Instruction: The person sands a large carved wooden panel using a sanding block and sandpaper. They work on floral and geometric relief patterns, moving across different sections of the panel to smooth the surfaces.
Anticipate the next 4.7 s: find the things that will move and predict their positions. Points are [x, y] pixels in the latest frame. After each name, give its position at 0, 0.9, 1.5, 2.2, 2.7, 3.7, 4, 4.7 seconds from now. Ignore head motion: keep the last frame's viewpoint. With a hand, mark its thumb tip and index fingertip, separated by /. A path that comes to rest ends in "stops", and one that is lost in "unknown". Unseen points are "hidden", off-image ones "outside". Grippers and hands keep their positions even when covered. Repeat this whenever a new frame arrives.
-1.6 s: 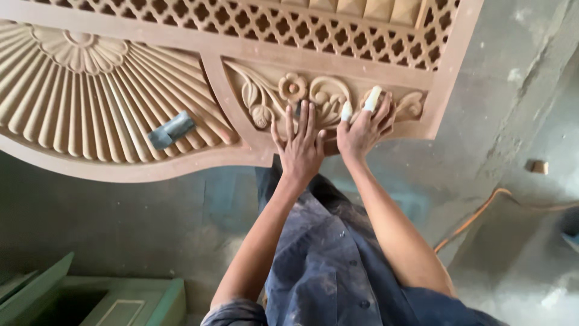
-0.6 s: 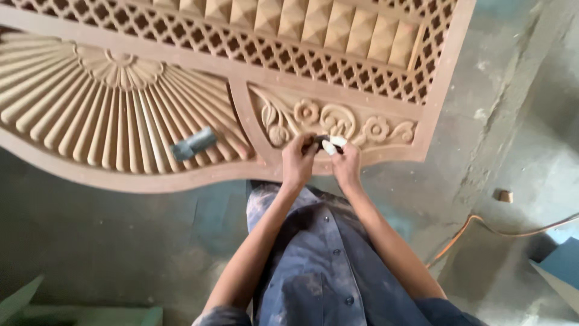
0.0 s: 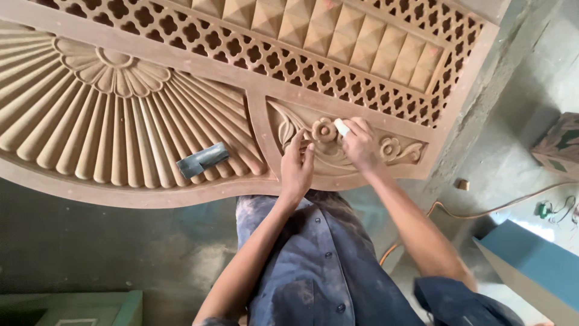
small dark folded sandpaper piece: hidden hidden [317, 94] [316, 97] [325, 104] [323, 113] [323, 110] hidden
left hand: [312, 144]/[302, 126] [308, 148]/[301, 137] [305, 152]/[299, 146] [305, 152]/[298, 147] [309, 148]/[302, 141] [308, 142]/[303, 134] stops
right hand: [347, 131]/[341, 122] [338, 132]/[333, 125] [321, 110]/[317, 102] [321, 134]/[315, 106] [314, 136]/[313, 106] [313, 141]/[307, 115] [310, 135]/[308, 106] [323, 135]/[320, 106]

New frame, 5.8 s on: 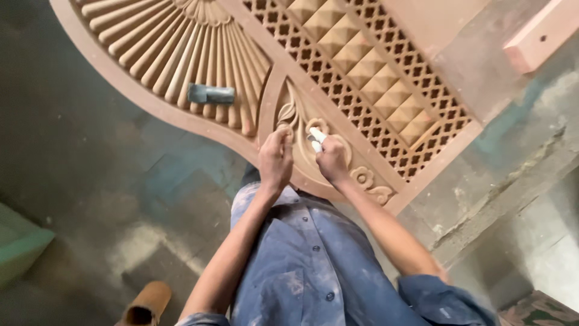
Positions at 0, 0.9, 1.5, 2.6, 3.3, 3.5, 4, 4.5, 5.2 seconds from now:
small dark folded sandpaper piece: hidden [314, 143] [319, 143] hidden hidden hidden hidden hidden [319, 129]
left hand: [289, 133]/[287, 128] [302, 126]/[299, 117] [319, 147]/[310, 142] [306, 123]/[307, 124] [297, 121]/[298, 121] [298, 122]/[297, 121] [297, 122]/[296, 122] [299, 122]/[298, 122] [314, 128]/[311, 131]
right hand: [319, 144]/[315, 131] [326, 139]/[330, 140] [327, 142]/[333, 135] [328, 126]/[325, 125] [328, 121]/[328, 122] [327, 116]/[327, 115] [332, 123]/[330, 118] [319, 126]/[325, 119] [322, 142]/[342, 127]

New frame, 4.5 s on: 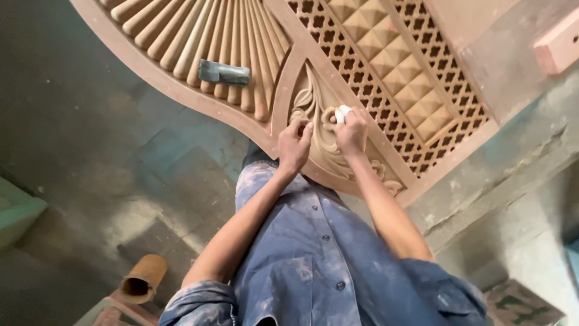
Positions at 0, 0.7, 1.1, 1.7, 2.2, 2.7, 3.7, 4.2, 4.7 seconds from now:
small dark folded sandpaper piece: hidden [328, 128] [325, 113] [328, 111] [327, 109] [324, 101] [329, 126] hidden hidden
left hand: [309, 123]/[307, 122] [323, 127]/[319, 130] [322, 113]/[312, 112] [317, 107]/[322, 100] [322, 108]/[325, 100] [329, 104]/[315, 106] [323, 121]/[326, 131] [305, 113]/[308, 118] [302, 113]/[306, 121]
right hand: [329, 126]/[335, 119] [331, 143]/[353, 128] [335, 141]/[356, 124] [337, 138]/[353, 122] [335, 138]/[352, 126] [336, 136]/[353, 124] [328, 129]/[327, 120] [336, 122]/[332, 116] [331, 120]/[331, 115]

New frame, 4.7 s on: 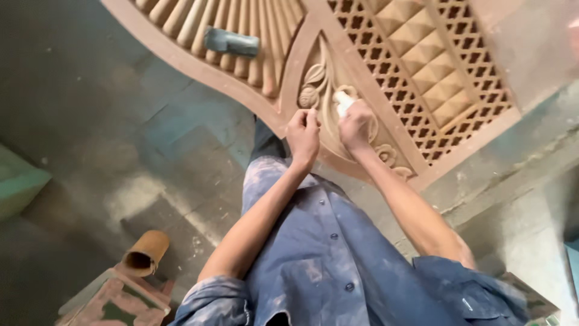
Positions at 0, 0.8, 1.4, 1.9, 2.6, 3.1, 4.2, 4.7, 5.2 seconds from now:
small dark folded sandpaper piece: hidden [354, 92] [347, 102] [341, 110] [345, 108] [349, 109] [364, 110] [351, 116] [344, 121]
left hand: [310, 111]/[314, 119] [303, 115]/[311, 121] [307, 115]/[315, 120] [307, 115]/[313, 120] [308, 113]/[312, 118] [312, 109]/[314, 115] [331, 110]/[330, 112] [352, 119]/[349, 100] [350, 121]/[347, 118]
right hand: [340, 118]/[340, 114] [351, 97]/[354, 82] [358, 109]/[355, 109] [340, 114]/[345, 104] [329, 115]/[356, 91] [346, 111]/[363, 88] [358, 145]/[374, 132] [359, 118]/[375, 101] [373, 137]/[386, 130]

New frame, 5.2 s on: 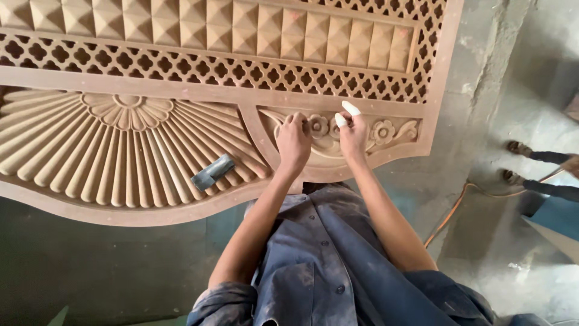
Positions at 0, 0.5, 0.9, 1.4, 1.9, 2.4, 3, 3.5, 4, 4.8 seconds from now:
small dark folded sandpaper piece: [305, 124] [305, 113] [308, 110] hidden hidden hidden [313, 132] hidden hidden hidden
left hand: [308, 122]/[304, 122] [303, 118]/[302, 114] [304, 122]/[303, 112] [302, 120]/[298, 112] [304, 107]/[310, 94] [307, 141]/[298, 139] [314, 136]/[317, 133] [304, 136]/[304, 130] [300, 141]/[299, 135] [313, 145]/[311, 142]
right hand: [338, 116]/[344, 102] [333, 115]/[336, 102] [334, 115]/[335, 101] [332, 115]/[333, 101] [333, 113]/[333, 99] [336, 115]/[337, 103] [316, 131]/[311, 125] [316, 120]/[310, 116] [321, 109]/[314, 104] [319, 118]/[311, 112]

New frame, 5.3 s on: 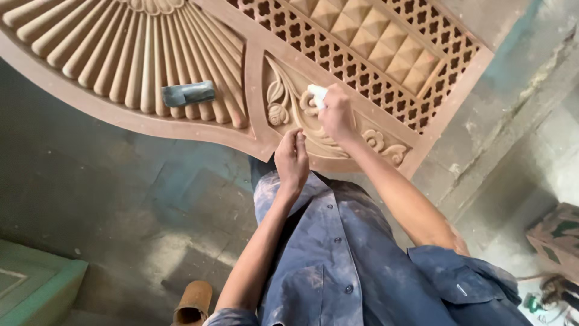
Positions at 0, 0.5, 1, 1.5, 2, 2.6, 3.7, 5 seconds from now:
left hand: [300, 134]/[300, 131] [296, 135]/[296, 131] [293, 135]/[293, 131] [285, 135]/[285, 130] [276, 128]/[275, 123] [270, 124]/[269, 119] [306, 152]/[306, 135] [242, 139]/[244, 123]
right hand: [317, 108]/[313, 103] [309, 113]/[305, 105] [312, 102]/[307, 95] [296, 78]/[289, 70] [282, 109]/[278, 101] [296, 126]/[290, 116] [294, 57]/[295, 41] [280, 130]/[273, 116]

